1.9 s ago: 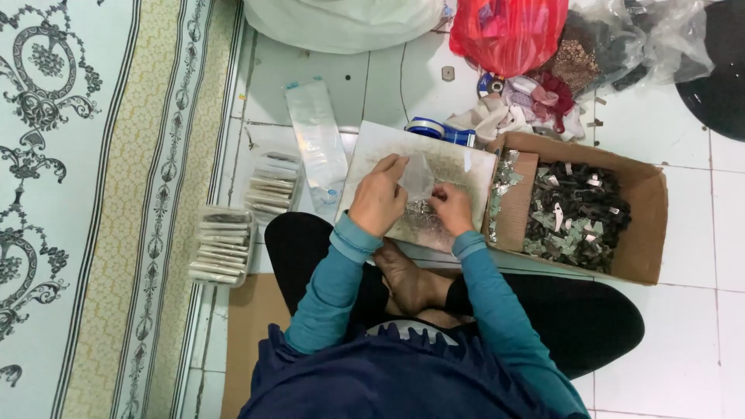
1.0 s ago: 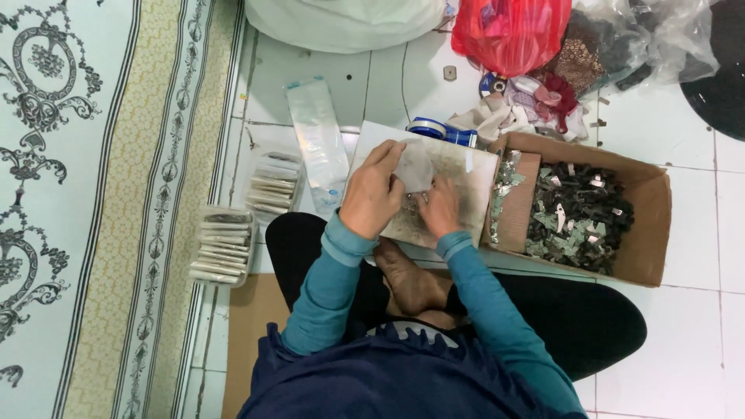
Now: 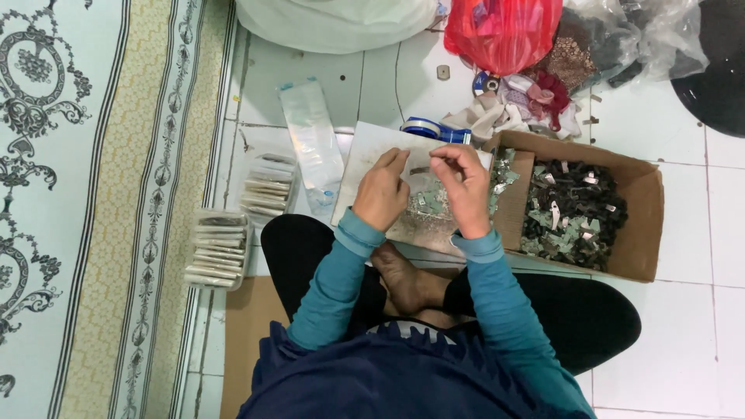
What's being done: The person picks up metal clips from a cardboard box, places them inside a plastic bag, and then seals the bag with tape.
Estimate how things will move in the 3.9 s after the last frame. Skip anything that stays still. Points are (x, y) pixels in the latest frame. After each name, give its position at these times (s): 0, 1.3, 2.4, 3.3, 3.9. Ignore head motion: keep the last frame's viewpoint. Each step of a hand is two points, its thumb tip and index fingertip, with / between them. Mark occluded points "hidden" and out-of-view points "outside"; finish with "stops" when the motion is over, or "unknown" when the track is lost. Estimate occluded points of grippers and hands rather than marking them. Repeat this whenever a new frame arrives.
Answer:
right hand: (433, 160)/(432, 154) (450, 169)/(454, 163) (437, 183)/(440, 180) (435, 198)/(443, 196) (451, 188)/(457, 185)

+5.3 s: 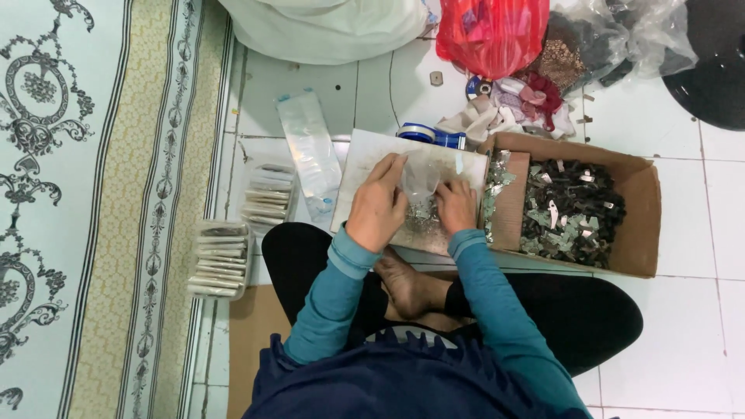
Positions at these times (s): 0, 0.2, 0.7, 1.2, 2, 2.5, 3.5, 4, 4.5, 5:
clear plastic bag: (420, 180) (419, 185) (432, 191) (426, 185) (424, 186) (428, 184) (424, 184) (436, 187) (420, 180) (425, 170)
left hand: (400, 192)/(403, 154) (399, 190)/(401, 156) (415, 195)/(416, 166) (401, 187)/(404, 153) (403, 188)/(406, 154) (402, 186)/(407, 151) (403, 185)/(406, 152) (415, 191)/(420, 157) (401, 184)/(403, 150) (405, 183)/(409, 141)
right hand: (436, 197)/(435, 188) (437, 195)/(439, 190) (452, 180)/(455, 175) (448, 162)/(449, 149) (442, 200)/(444, 194) (446, 161)/(447, 152) (449, 197)/(450, 192) (456, 162)/(458, 156) (426, 205)/(431, 195) (425, 205)/(426, 199)

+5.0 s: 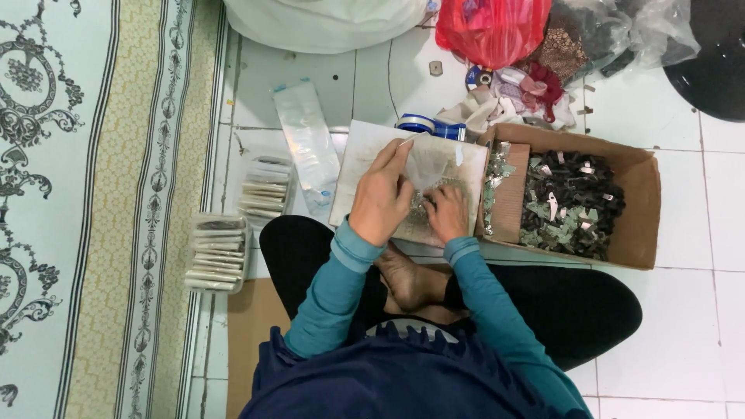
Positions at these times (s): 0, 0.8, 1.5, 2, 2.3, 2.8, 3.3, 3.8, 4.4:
clear plastic bag: (426, 166) (421, 166) (424, 173) (427, 176) (434, 163) (427, 166) (431, 181) (422, 176) (425, 183)
left hand: (405, 179)/(410, 137) (400, 176)/(403, 138) (401, 179)/(406, 144) (406, 184)/(410, 146) (413, 179)/(420, 138) (406, 177)/(412, 139) (408, 184)/(411, 148) (401, 181)/(406, 146) (403, 189)/(406, 154)
right hand: (425, 201)/(426, 195) (446, 170)/(450, 161) (432, 206)/(435, 205) (446, 162)/(446, 153) (430, 198)/(434, 189) (430, 200)/(436, 197) (450, 158)/(451, 149) (423, 199)/(428, 193) (438, 158)/(439, 153)

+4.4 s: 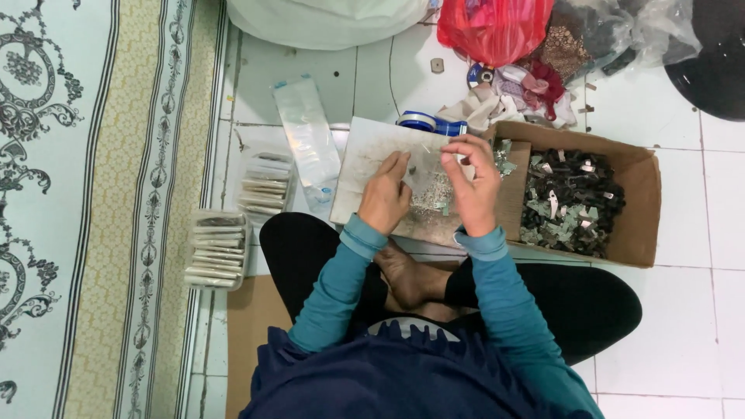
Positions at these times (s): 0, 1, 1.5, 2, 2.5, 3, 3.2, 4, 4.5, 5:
clear plastic bag: (427, 179) (437, 185) (434, 169) (434, 177) (436, 181) (425, 173) (427, 170) (422, 164) (418, 160) (417, 133)
metal clip: hidden hidden hidden (453, 184) (428, 173) hidden hidden hidden hidden hidden
left hand: (405, 185)/(408, 150) (417, 188)/(421, 153) (411, 177)/(417, 138) (412, 179)/(417, 145) (417, 184)/(423, 148) (405, 177)/(411, 141) (405, 175)/(411, 139) (404, 170)/(406, 134) (396, 165)/(404, 124) (354, 189)/(355, 162)
right hand: (441, 154)/(442, 149) (452, 169)/(453, 159) (441, 214)/(443, 196) (459, 187)/(460, 181) (457, 160)/(458, 145) (435, 205)/(440, 199) (434, 205)/(440, 202) (446, 149)/(446, 139) (415, 173)/(423, 172) (425, 168)/(427, 168)

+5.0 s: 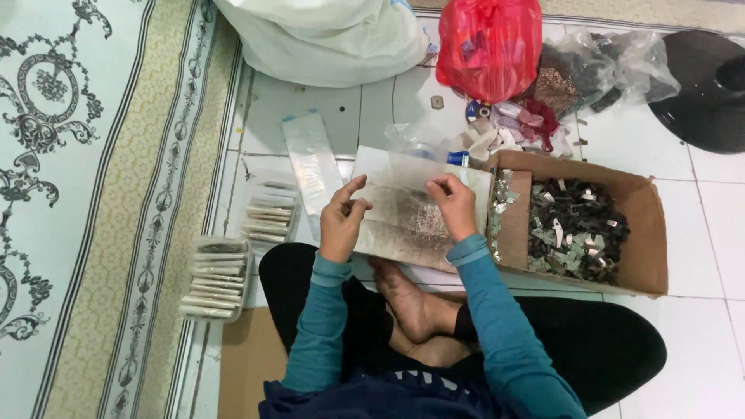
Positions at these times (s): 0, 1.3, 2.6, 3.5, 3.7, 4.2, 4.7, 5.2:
clear plastic bag: (419, 151) (423, 223) (424, 215) (415, 206) (415, 209) (420, 209) (420, 212) (416, 205)
left hand: (361, 203)/(362, 177) (415, 208)/(424, 195) (399, 248)/(416, 234) (410, 238)/(414, 235) (410, 239)/(413, 237) (409, 243)/(415, 237) (406, 236)/(410, 232) (396, 209)/(393, 211)
right hand: (428, 184)/(430, 185) (434, 217)/(430, 213) (434, 238)/(430, 234) (410, 226)/(413, 222) (409, 235)/(413, 227) (459, 222)/(447, 208) (437, 227)/(437, 224) (428, 210)/(438, 191)

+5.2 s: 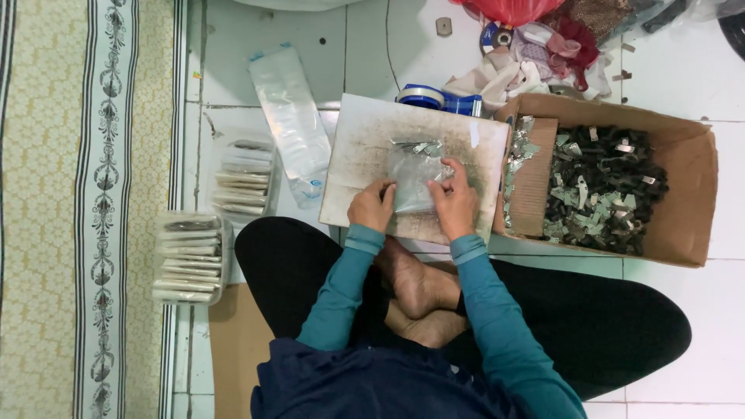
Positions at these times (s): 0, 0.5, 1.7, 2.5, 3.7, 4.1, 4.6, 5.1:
clear plastic bag: (416, 178) (413, 176) (416, 173) (416, 173) (416, 165) (415, 164) stops
left hand: (392, 185)/(388, 184) (389, 175)/(387, 167) (430, 217)/(425, 173) (407, 203)/(414, 185) (400, 160)/(388, 164) (395, 159)/(394, 156) (420, 185)/(419, 170) (417, 179)/(418, 166)
right hand: (430, 185)/(443, 162) (437, 180)/(428, 158) (440, 173)/(441, 154) (420, 216)/(426, 183) (433, 168)/(440, 170) (434, 165)/(435, 162) (436, 167)/(434, 162) (420, 182)/(425, 166)

